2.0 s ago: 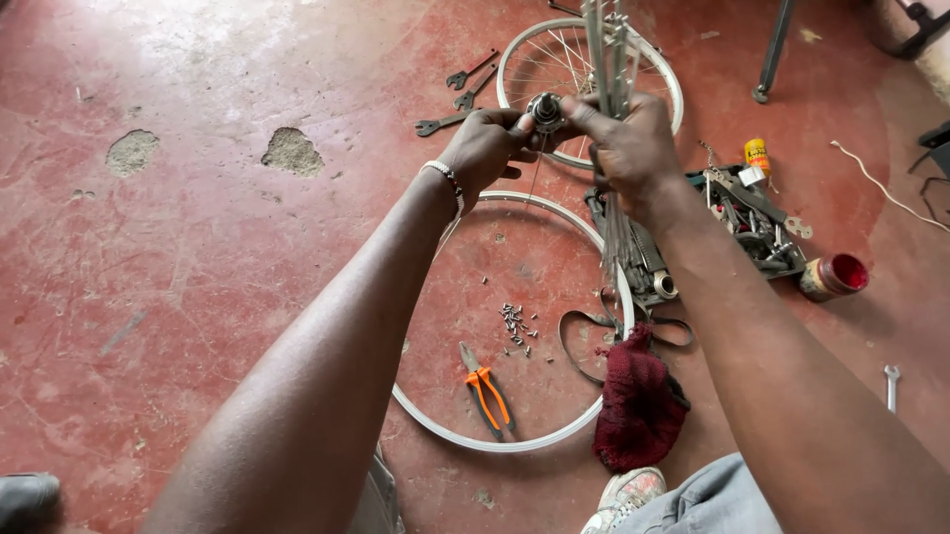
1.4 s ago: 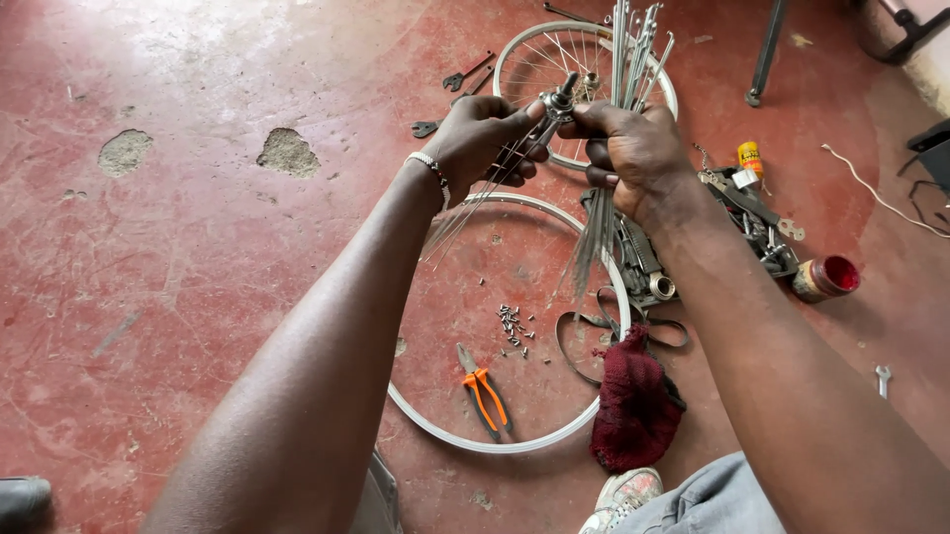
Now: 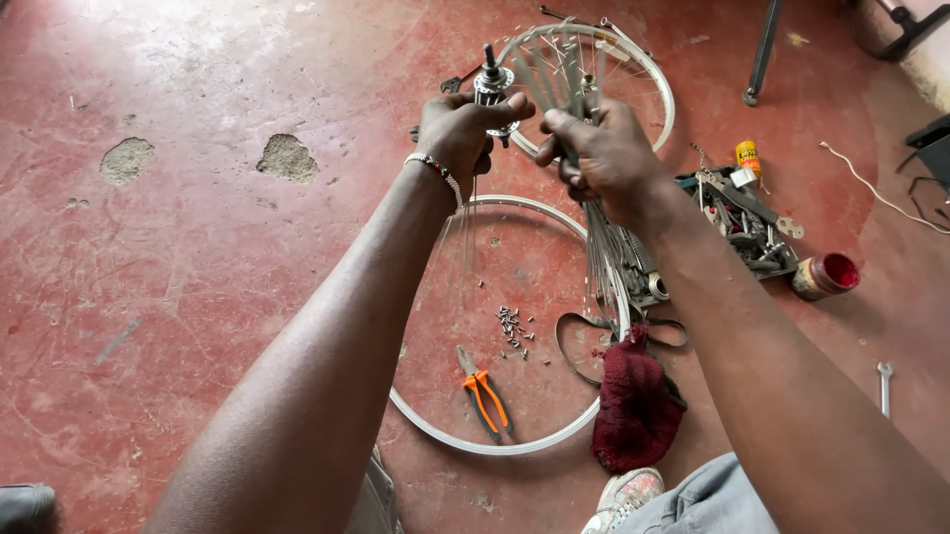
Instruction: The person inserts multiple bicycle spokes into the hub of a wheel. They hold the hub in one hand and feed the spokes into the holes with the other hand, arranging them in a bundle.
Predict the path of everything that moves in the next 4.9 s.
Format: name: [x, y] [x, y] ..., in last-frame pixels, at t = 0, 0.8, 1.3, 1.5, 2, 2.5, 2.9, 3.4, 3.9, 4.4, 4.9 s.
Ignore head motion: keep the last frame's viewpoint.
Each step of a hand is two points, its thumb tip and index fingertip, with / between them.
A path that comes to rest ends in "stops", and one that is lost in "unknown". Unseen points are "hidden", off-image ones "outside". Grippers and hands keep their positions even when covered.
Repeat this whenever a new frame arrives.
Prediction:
silver bicycle wheel hub: [494, 89] [456, 67] [454, 67] [470, 76] [495, 106] [508, 120] [520, 122] [521, 115] [526, 112] [539, 127] [556, 112]
bundle of metal spokes: [586, 163] [584, 157] [662, 151] [586, 168] [637, 87] [640, 73] [614, 89] [621, 132] [579, 162] [599, 156] [612, 143]
single metal spoke: hidden hidden hidden [545, 176] [605, 63] [571, 75] [567, 81] hidden hidden hidden hidden
left hand: [518, 98]/[515, 106] [487, 80]/[469, 93] [481, 94]/[461, 84] [491, 106]/[477, 91] [486, 112]/[497, 121] [491, 122]/[501, 128] [506, 123]/[519, 131] [505, 114]/[519, 124] [512, 115]/[522, 121] [519, 129]/[534, 134] [523, 137]/[526, 157]
right hand: [551, 115]/[551, 124] [564, 122]/[560, 145] [631, 108]/[633, 125] [536, 139]/[553, 151] [584, 68]/[579, 73] [579, 39]/[588, 62] [549, 82]/[556, 80] [581, 95]/[577, 106] [529, 151]/[530, 140] [564, 120]/[571, 127] [584, 109]/[586, 105]

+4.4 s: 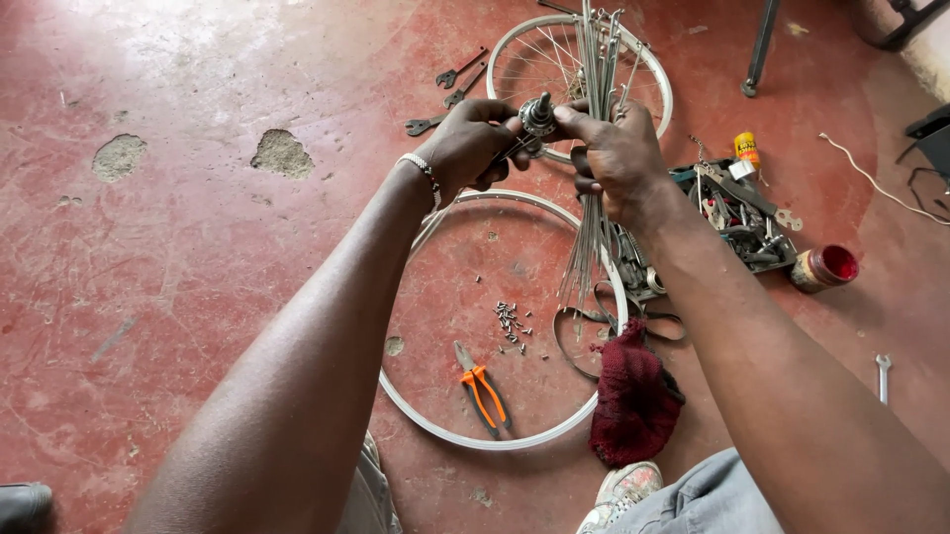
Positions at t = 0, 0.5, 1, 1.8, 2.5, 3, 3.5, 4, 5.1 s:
silver bicycle wheel hub: [537, 119] [555, 104] [559, 98] [554, 94] [557, 99] [542, 111] [544, 110] [546, 112] [537, 117]
bundle of metal spokes: [598, 148] [611, 135] [612, 135] [612, 129] [615, 127] [601, 120] [605, 120] [605, 120] [594, 127]
left hand: [516, 121]/[532, 126] [521, 129]/[524, 150] [528, 135]/[522, 141] [533, 114]/[528, 122] [526, 105]/[539, 121] [520, 101]/[537, 122] [516, 110]/[534, 127] [520, 130]/[531, 131] [549, 143]/[530, 133]
right hand: [563, 112]/[569, 118] [583, 100]/[585, 96] [587, 96]/[587, 94] [583, 97]/[585, 90] [583, 96]/[580, 91] [566, 106]/[559, 104] [569, 103]/[564, 102] [571, 104]/[565, 104] [562, 108]/[558, 103]

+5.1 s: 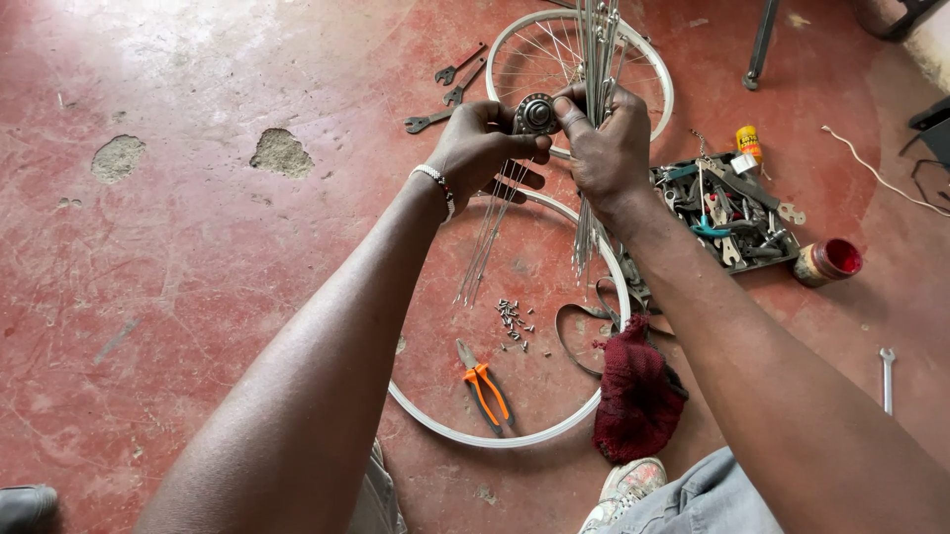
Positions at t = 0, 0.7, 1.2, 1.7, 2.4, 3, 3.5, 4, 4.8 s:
silver bicycle wheel hub: [536, 116] [487, 75] [449, 78] [449, 64] [476, 74] [499, 98] [503, 138] [502, 148] [501, 152]
bundle of metal spokes: [594, 126] [579, 159] [550, 181] [606, 137] [577, 170] [606, 150] [658, 84] [659, 61] [662, 68]
single metal spoke: hidden hidden hidden [532, 197] [538, 211] [553, 172] [595, 76] [562, 89] [566, 93]
left hand: [548, 143]/[530, 133] [509, 107]/[506, 101] [493, 96]/[466, 110] [493, 98]/[472, 93] [509, 119]/[483, 106] [503, 109]/[500, 121] [496, 147]/[500, 166] [495, 150]/[497, 176] [492, 158]/[495, 182]
right hand: [561, 107]/[557, 102] [566, 95]/[555, 132] [523, 121]/[520, 166] [586, 114]/[579, 125] [521, 160]/[525, 153] [544, 132]/[558, 127] [620, 31]/[627, 38] [601, 5]/[606, 22] [603, 8]/[606, 21]

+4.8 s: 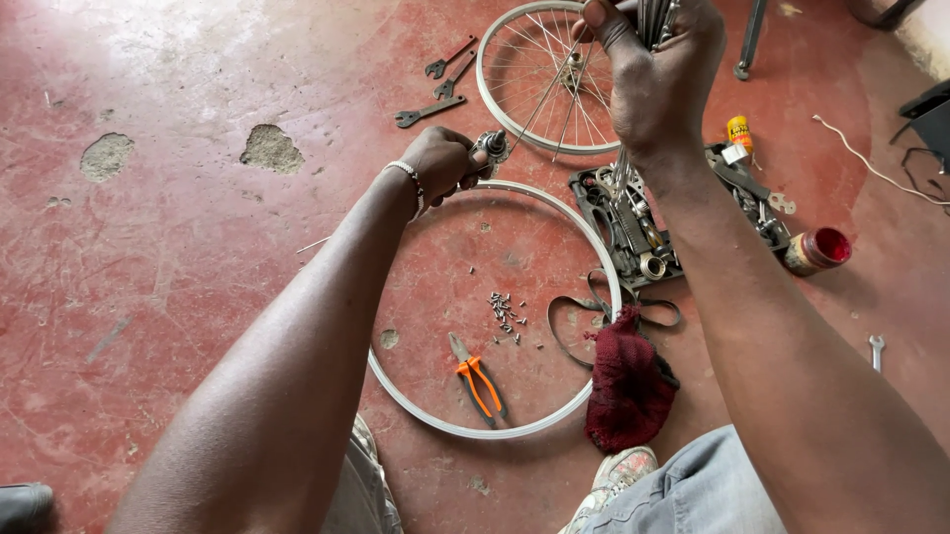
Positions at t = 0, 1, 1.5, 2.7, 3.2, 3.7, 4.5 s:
silver bicycle wheel hub: [491, 147] [496, 144] [502, 125] [502, 156] [504, 156] stops
bundle of metal spokes: [646, 59] [620, 60] [620, 75] [645, 47] [642, 47] [636, 73] [578, 169]
single metal spoke: [552, 86] [501, 195] [523, 184] [556, 84] [553, 88] [541, 159] [528, 231]
left hand: [482, 153]/[486, 176] [489, 147]/[492, 173] [492, 134]/[506, 150] [495, 168]/[491, 187] [496, 165]/[494, 186] [499, 163]/[490, 185] [514, 179]/[510, 179]
right hand: [587, 0]/[590, 14] [552, 36]/[561, 35] [567, 63]/[575, 64] outside/[573, 1] outside/[570, 0] [574, 5]/[577, 41] [522, 136]/[524, 160]

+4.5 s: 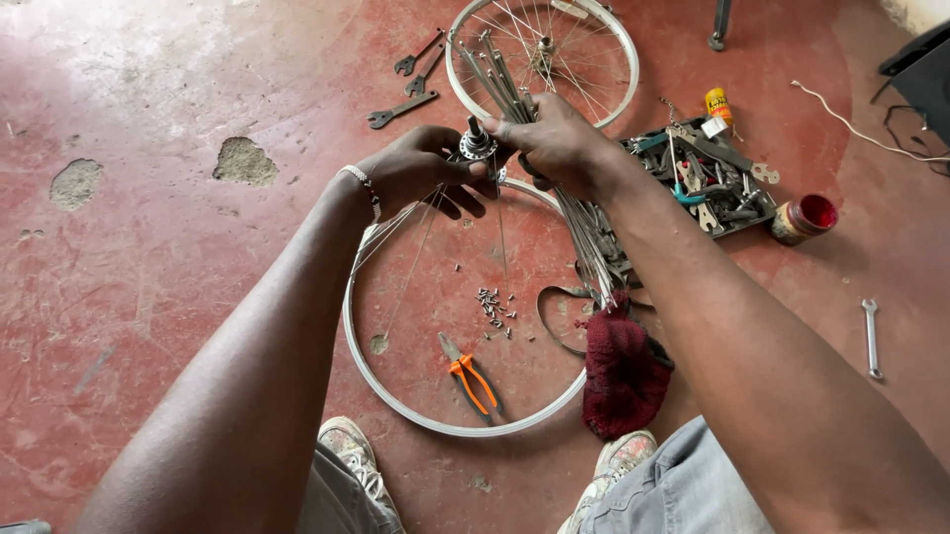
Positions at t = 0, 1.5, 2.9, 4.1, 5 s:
silver bicycle wheel hub: [478, 147] [422, 97] [435, 97] [450, 142] [456, 135]
bundle of metal spokes: [546, 156] [536, 172] [536, 147] [604, 36] [552, 71]
single metal spoke: hidden hidden [512, 166] [512, 77] [469, 182]
left hand: [482, 170]/[480, 171] [461, 121]/[434, 124] [447, 114]/[436, 119] [439, 151]/[443, 160] [441, 144]/[446, 155]
right hand: [487, 126]/[491, 151] [499, 122]/[498, 141] [487, 147]/[502, 149] [563, 4]/[539, 16] [509, 56]/[517, 81]

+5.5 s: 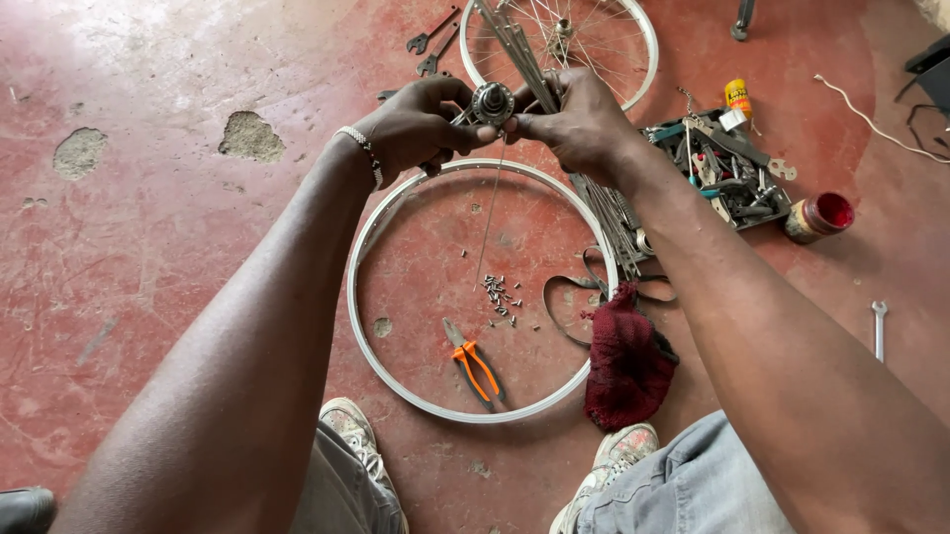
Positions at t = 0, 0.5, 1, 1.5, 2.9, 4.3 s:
silver bicycle wheel hub: [493, 104] [488, 109] [439, 67] [478, 127] [469, 76] [442, 70]
bundle of metal spokes: [557, 119] [550, 128] [546, 148] [625, 86] [589, 100] [560, 111]
left hand: [486, 137]/[479, 116] [479, 142]/[480, 127] [466, 95]/[453, 96] [495, 148]/[487, 156] [505, 102]/[491, 102] [485, 108]/[464, 93]
right hand: [506, 129]/[504, 120] [502, 135]/[505, 131] [518, 69]/[514, 127] outside/[640, 11] [565, 58]/[556, 77] [525, 95]/[535, 115]

